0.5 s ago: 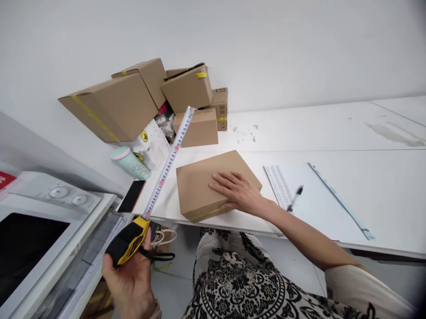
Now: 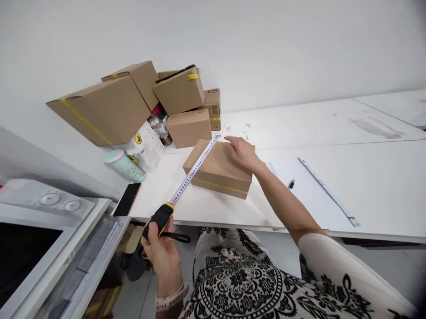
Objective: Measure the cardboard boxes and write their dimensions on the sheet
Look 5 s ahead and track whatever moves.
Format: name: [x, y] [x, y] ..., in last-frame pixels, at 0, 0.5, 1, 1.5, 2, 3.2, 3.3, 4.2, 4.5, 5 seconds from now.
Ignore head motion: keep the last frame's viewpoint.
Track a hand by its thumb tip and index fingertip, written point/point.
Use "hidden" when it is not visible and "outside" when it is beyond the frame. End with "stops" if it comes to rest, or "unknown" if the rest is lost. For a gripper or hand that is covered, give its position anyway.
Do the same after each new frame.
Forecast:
yellow and black tape measure: [158, 221] [169, 222] [196, 235] [198, 237] [174, 219] [190, 213] [190, 220] [211, 254] [211, 253] [223, 181]
left hand: [151, 220]/[153, 220] [161, 224]/[159, 221] [195, 240]/[188, 220] [198, 244]/[189, 221] [163, 230]/[171, 210] [179, 214]/[187, 197] [179, 220]/[187, 203] [210, 280]/[209, 227] [214, 277]/[209, 226] [227, 180]/[219, 173]

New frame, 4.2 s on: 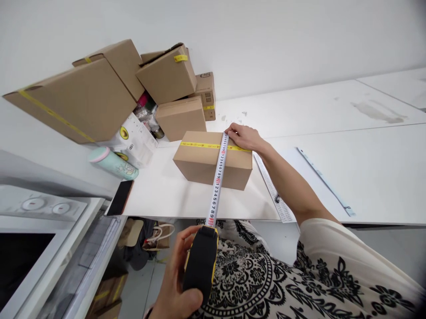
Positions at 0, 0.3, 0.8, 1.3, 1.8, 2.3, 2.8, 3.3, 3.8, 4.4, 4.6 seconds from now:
yellow and black tape measure: [202, 262] [203, 261] [215, 179] [213, 175] [166, 215] [169, 196] [172, 193] stops
black and clear pen: [278, 198] [278, 198] [278, 198] [278, 198] [278, 198] [280, 186] [325, 192] [319, 185] [318, 188] stops
left hand: [200, 295]/[201, 229] [204, 291]/[201, 228] [219, 179]/[212, 170] [213, 178]/[210, 168] [171, 220]/[152, 202] [180, 196]/[162, 191] [196, 198]/[181, 187] [275, 214]/[287, 202] [278, 214]/[286, 202] stops
right hand: [228, 132]/[226, 134] [228, 132]/[226, 135] [228, 130]/[227, 136] [230, 129]/[225, 133] [287, 161]/[284, 159] [282, 176]/[278, 174] [313, 176]/[305, 185] [289, 181]/[291, 184] [290, 188]/[298, 191] stops

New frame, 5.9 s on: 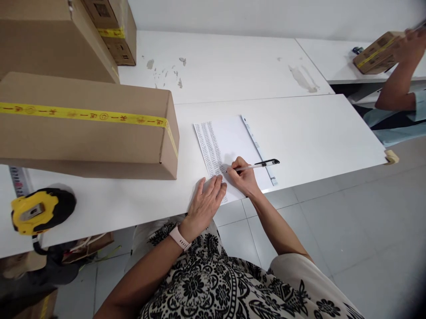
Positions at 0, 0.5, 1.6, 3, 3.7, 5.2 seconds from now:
black and clear pen: [255, 166] [259, 165] [255, 165] [256, 164] [255, 163] [239, 175]
left hand: [215, 197]/[224, 184] [216, 196]/[224, 184] [216, 197]/[224, 184] [215, 197]/[224, 184] [215, 196]/[224, 183] [33, 220]/[3, 209]
right hand: [227, 169]/[236, 172] [229, 165]/[236, 170] [227, 168]/[233, 172] [228, 167]/[235, 170] [228, 166]/[236, 171] [247, 160]/[244, 141]

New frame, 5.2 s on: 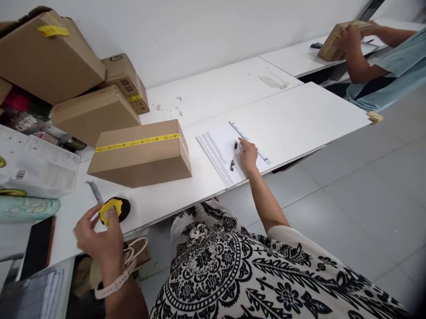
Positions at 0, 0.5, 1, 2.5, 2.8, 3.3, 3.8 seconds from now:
yellow and black tape measure: [114, 211] [116, 209] [55, 212] [90, 230] [52, 198] [94, 236] [108, 224]
cardboard box with yellow tape seam: [141, 153] [141, 153] [141, 153] [141, 153] [141, 153] [141, 153] [159, 161]
left hand: [118, 208]/[104, 204] [135, 207]/[104, 206] [36, 217]/[57, 191] [56, 231]/[109, 200] outside/[57, 187] [79, 260]/[92, 225] [92, 245]/[109, 211]
right hand: [245, 153]/[238, 139] [244, 149]/[238, 144] [221, 159]/[219, 150] [189, 184]/[186, 179] [200, 123]/[213, 132] [204, 156]/[204, 158] [220, 155]/[209, 151]

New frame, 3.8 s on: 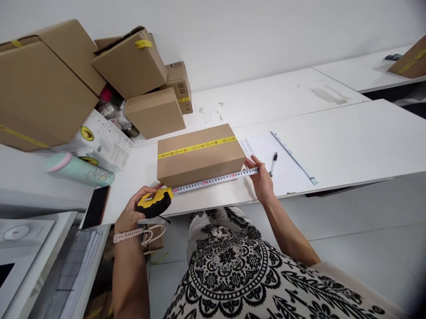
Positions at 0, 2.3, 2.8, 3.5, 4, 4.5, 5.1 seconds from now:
yellow and black tape measure: [154, 202] hidden [117, 184] [113, 199] [223, 246] [267, 254] [265, 250]
cardboard box with yellow tape seam: [200, 157] [195, 168] stops
right hand: [264, 162]/[250, 156] [232, 156]/[220, 146] [231, 156]/[220, 146] [233, 147]/[228, 135] [210, 120]/[204, 118] [205, 131]/[203, 128] [205, 131]/[207, 134]

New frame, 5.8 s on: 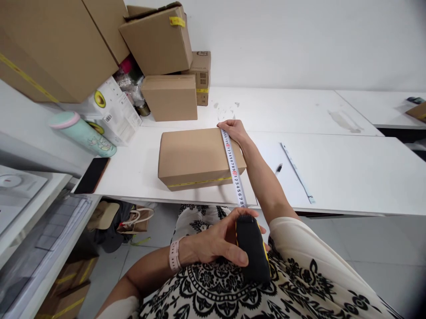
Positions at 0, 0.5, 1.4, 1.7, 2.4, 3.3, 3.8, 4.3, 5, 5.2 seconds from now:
yellow and black tape measure: [252, 248] [255, 254] [154, 212] [150, 211] [204, 215] [237, 186] [247, 176] [244, 178] [243, 176] [239, 176]
cardboard box with yellow tape seam: [200, 159] [200, 159] [201, 160] [206, 166] [209, 142] [207, 145] stops
left hand: [247, 268]/[256, 219] [252, 274]/[258, 223] [161, 223]/[148, 192] [148, 213]/[147, 183] [186, 213]/[217, 183] [242, 183]/[240, 167] [253, 173]/[245, 157] [250, 174]/[240, 157] [247, 171]/[237, 158] [241, 169]/[234, 157]
right hand: [217, 124]/[219, 129] [217, 117]/[219, 130] [249, 167]/[238, 167] [243, 175]/[244, 162] [242, 120]/[239, 113] [218, 115]/[219, 120] [219, 116]/[217, 121] [220, 116]/[217, 120] [220, 116]/[218, 121] [220, 116]/[221, 123]

